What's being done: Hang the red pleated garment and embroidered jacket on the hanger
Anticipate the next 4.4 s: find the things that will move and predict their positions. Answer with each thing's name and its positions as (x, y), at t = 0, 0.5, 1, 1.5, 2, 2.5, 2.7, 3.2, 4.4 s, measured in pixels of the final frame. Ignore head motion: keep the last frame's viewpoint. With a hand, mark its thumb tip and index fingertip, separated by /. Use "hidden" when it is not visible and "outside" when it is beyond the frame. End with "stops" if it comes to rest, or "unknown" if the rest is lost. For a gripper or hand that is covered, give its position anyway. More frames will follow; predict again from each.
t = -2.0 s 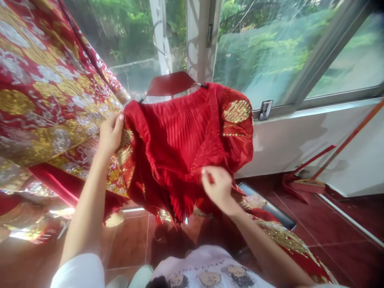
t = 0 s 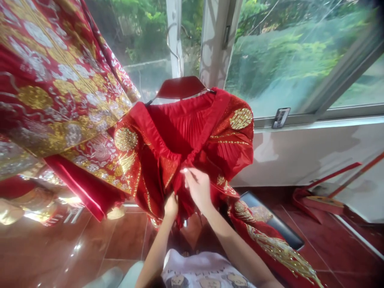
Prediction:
right hand: (184, 170)/(181, 174) (175, 179)/(174, 184) (171, 189)/(171, 193) (185, 173)/(187, 176) (185, 188)/(191, 202) (179, 190)/(175, 197) (181, 189)/(179, 199) (184, 189)/(184, 201) (183, 189)/(182, 200)

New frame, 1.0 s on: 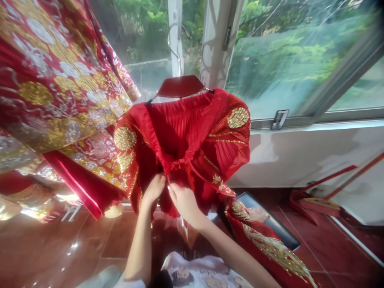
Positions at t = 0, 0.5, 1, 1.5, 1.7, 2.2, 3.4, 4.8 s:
red pleated garment: (182, 154) (184, 152) (187, 150) stops
right hand: (169, 186)/(169, 190) (183, 170)/(186, 174) (183, 185)/(189, 199) (177, 187)/(173, 194) (179, 186)/(177, 196) (182, 186)/(182, 198) (181, 187)/(180, 197) (180, 188)/(183, 200)

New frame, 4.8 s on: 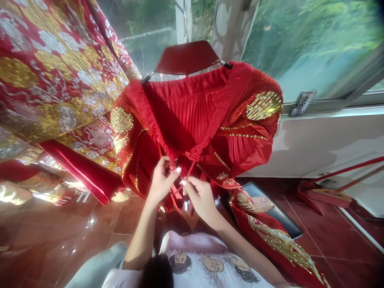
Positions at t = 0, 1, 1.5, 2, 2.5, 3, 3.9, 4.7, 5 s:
red pleated garment: (192, 140) (189, 146) (186, 152) (184, 155) (189, 153) (190, 154) (186, 157) (185, 153) (186, 152)
left hand: (179, 168)/(175, 163) (161, 167)/(165, 175) unknown
right hand: (183, 182)/(186, 195) (188, 182)/(196, 195) (268, 142)/(259, 142) (229, 126)/(226, 129) (206, 126)/(203, 131) (191, 120)/(191, 119) (192, 109)/(182, 87) (185, 102)/(174, 55) (187, 106)/(184, 52)

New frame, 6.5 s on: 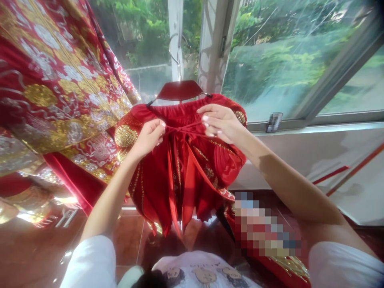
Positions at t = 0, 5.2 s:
red pleated garment: (182, 164) (178, 157)
red jacket with gold embroidery: (267, 252) (128, 232)
right hand: (201, 119)/(199, 115) (166, 239)/(181, 225)

